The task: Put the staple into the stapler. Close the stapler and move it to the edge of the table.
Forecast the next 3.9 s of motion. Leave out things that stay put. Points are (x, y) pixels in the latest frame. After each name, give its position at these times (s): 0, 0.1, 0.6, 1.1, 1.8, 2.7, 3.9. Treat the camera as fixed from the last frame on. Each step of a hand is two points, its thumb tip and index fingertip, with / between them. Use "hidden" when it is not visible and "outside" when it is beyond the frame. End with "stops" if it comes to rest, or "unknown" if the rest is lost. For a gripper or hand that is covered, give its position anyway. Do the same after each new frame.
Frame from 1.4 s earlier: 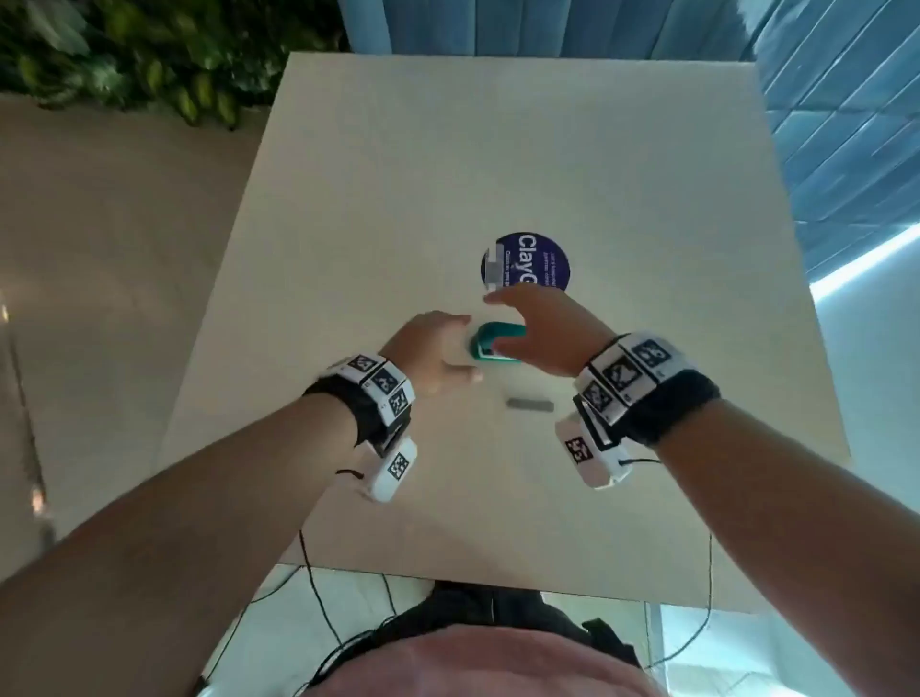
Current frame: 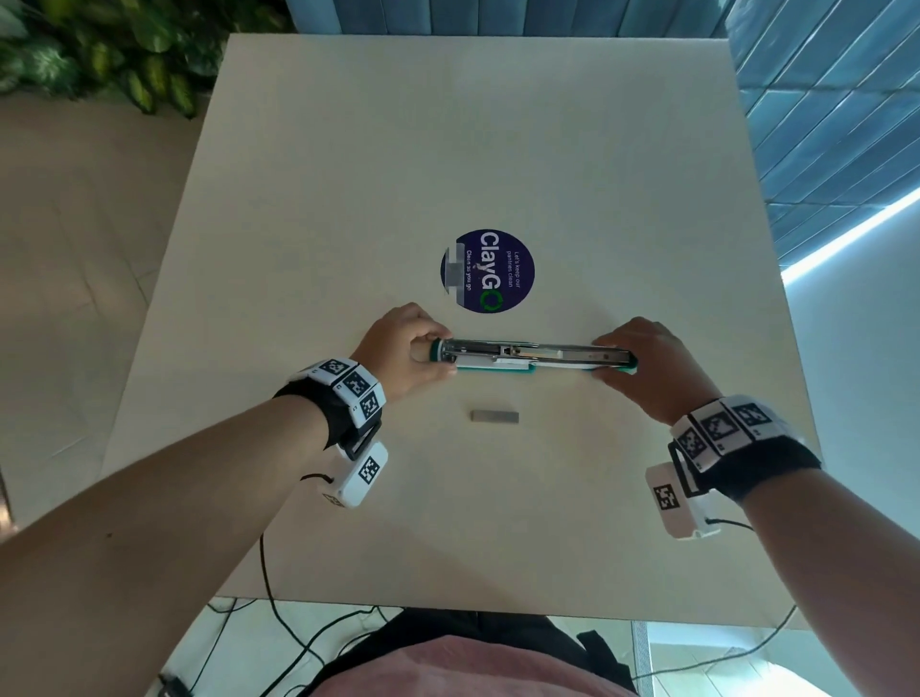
teal stapler: (529, 355) (528, 354) (530, 354) (536, 355) (538, 354) (532, 354) (469, 349)
gray strip of staples: (494, 417) (494, 417) (502, 418) (474, 370) hidden hidden hidden
left hand: (458, 372)/(453, 339) (457, 374)/(453, 340) (503, 447)/(508, 413) (486, 382)/(489, 375) (484, 352)/(485, 346) (449, 375)/(445, 336) (427, 405)/(404, 382)
right hand: (599, 372)/(591, 351) (598, 372)/(590, 350) (598, 371)/(589, 349) (599, 370)/(589, 348) (599, 371)/(587, 349) (602, 374)/(599, 345) (489, 363)/(482, 339)

